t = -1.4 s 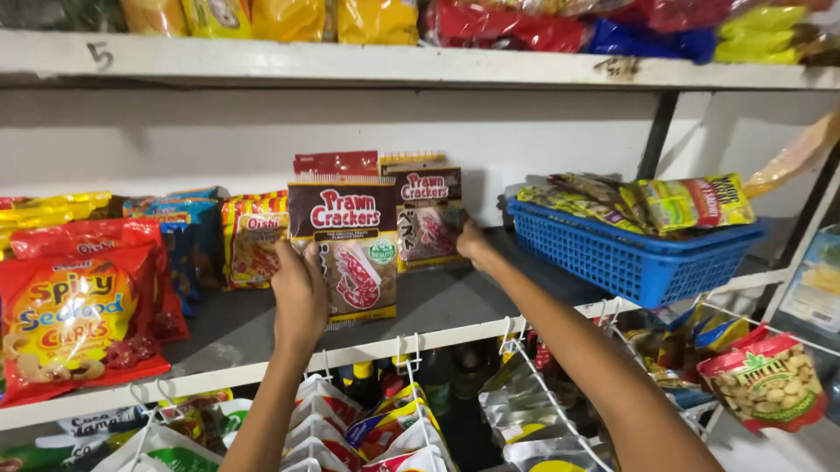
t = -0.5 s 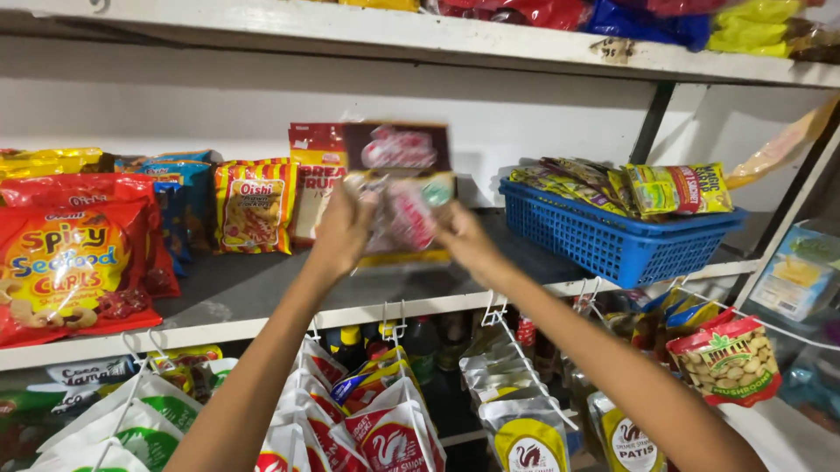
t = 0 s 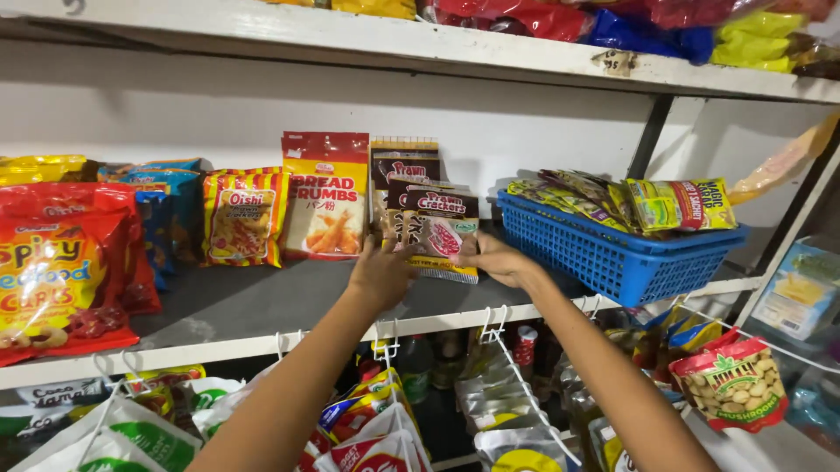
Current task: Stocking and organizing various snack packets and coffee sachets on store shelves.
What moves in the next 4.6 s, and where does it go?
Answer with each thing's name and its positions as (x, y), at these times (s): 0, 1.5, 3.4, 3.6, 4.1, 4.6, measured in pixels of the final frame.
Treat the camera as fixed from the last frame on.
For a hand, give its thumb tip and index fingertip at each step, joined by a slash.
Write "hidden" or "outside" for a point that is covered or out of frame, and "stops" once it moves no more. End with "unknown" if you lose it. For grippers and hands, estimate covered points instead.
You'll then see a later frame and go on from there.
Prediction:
left hand: (406, 280)/(417, 269) (402, 255)/(405, 233) outside outside outside outside
right hand: (451, 254)/(456, 240) (481, 212)/(494, 195) outside outside outside outside

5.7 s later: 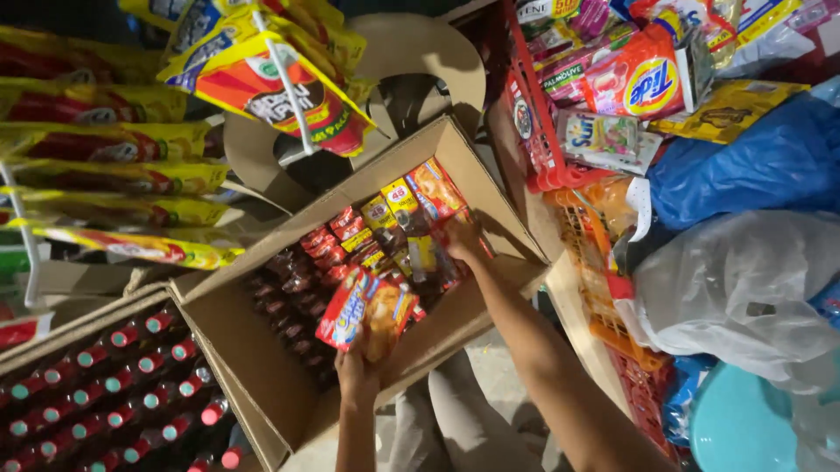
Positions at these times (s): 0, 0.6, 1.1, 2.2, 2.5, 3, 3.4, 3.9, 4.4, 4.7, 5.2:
red Crispy Fry packet: (367, 315) (373, 333) (315, 341) (162, 424) outside hidden hidden hidden hidden hidden hidden
red Crispy Fry packet: (470, 240) (450, 249) (437, 285) (376, 321) (270, 465) hidden hidden hidden hidden hidden hidden
left hand: (360, 326)/(362, 316) (374, 347)/(364, 335) (381, 328)/(358, 295) (338, 309)/(351, 289) (285, 365)/(292, 311) outside unknown
right hand: (445, 251)/(445, 243) (440, 258)/(434, 241) (456, 289)/(447, 263) (446, 335)/(470, 272) (461, 320)/(460, 262) unknown

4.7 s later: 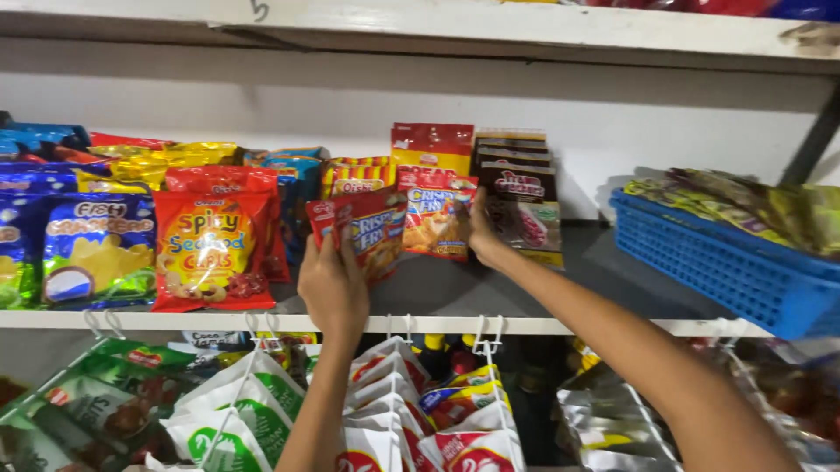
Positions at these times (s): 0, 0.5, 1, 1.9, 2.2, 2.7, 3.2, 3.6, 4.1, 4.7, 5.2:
red Crispy Fry packet: (362, 236) (363, 237) (366, 237) (311, 196) (318, 198) (371, 209) (440, 239) (428, 240) (436, 234) (436, 234) hidden
left hand: (344, 232)/(339, 233) (346, 232)/(342, 235) (348, 237)/(343, 243) (349, 242)/(322, 212) (346, 245)/(332, 220) (373, 251)/(361, 221) (363, 246)/(352, 224) (362, 251)/(358, 237) (366, 252)/(364, 239) (394, 245)/(385, 224) outside
right hand: (455, 206)/(477, 184) (463, 237)/(476, 186) (457, 236)/(444, 214) (460, 215)/(460, 198) (458, 222)/(474, 200) (421, 233)/(419, 207) (469, 272)/(483, 257) (467, 268)/(431, 255) (454, 270)/(421, 263) (609, 324)/(591, 305) outside

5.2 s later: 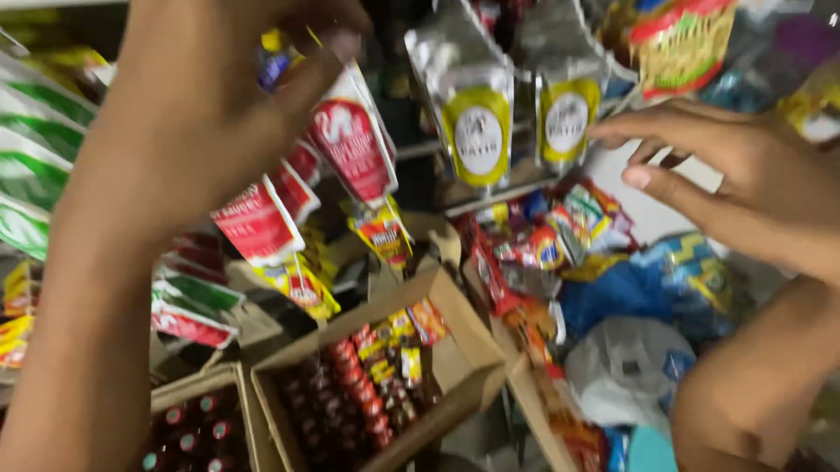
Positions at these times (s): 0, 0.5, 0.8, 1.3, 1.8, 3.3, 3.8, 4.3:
red Crispy Fry packet: (427, 321) (427, 321) (427, 321) (427, 321) (427, 321) (413, 402) (319, 424) outside
red Crispy Fry packet: hidden hidden hidden hidden hidden (397, 430) (386, 460) hidden
left hand: (337, 61)/(343, 22) (456, 425)/(453, 408) (402, 443)/(398, 432) (383, 458)/(376, 454) (388, 471)/(380, 469) (390, 437)/(384, 415) (365, 453)/(370, 444) (309, 413)/(343, 404)
right hand: (629, 174)/(599, 128) (520, 380)/(499, 352) (441, 382)/(434, 371) (400, 391)/(401, 391) (387, 392)/(391, 391) (423, 389)/(421, 385) (398, 336)/(400, 321) (332, 402)/(317, 394)

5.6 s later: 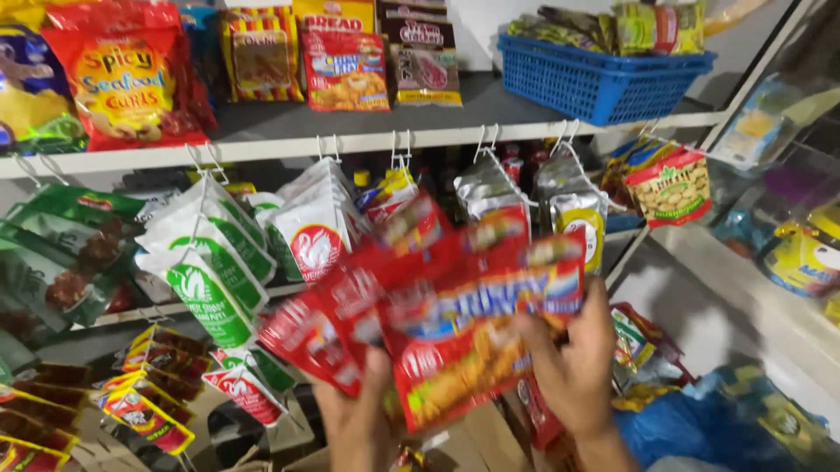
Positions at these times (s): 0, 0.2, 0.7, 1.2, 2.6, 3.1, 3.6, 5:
red Crispy Fry packet: (483, 334) (427, 157) (402, 74) (365, 102) (357, 57) stops
red Crispy Fry packet: (407, 282) (382, 75) (262, 25) (295, 46) (370, 107) (356, 62) stops
red Crispy Fry packet: (354, 308) (276, 117) (216, 15) (252, 39) (259, 63) (306, 88) (376, 114) (364, 74)
red Crispy Fry packet: (308, 338) (220, 144) (192, 36) (232, 45) (181, 60) (232, 53) (252, 65) (373, 120)
left hand: (376, 354)/(355, 323) (309, 187)/(308, 187) (236, 56)/(234, 61) (267, 80)/(263, 79) (218, 87)/(233, 92) (246, 88)/(266, 99) (244, 92)/(260, 95) (357, 154)/(346, 117)
right hand: (521, 313)/(544, 275) (477, 159)/(486, 123) (418, 57)/(418, 28) (385, 97)/(386, 80) (398, 105)/(403, 90) (331, 87)/(345, 86) (402, 102)/(406, 91) (406, 156)/(416, 142)

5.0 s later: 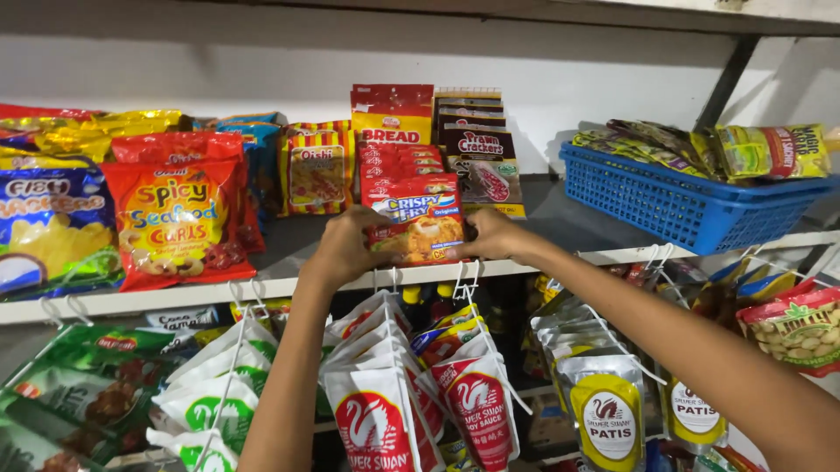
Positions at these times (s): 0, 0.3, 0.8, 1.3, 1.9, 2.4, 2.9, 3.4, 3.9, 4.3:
left hand: (398, 259)/(388, 221) (397, 230)/(381, 224) (393, 215)/(378, 187) unknown
right hand: (448, 257)/(457, 240) (448, 254)/(451, 240) (507, 264)/(502, 238) outside/(691, 412) outside outside outside outside outside outside

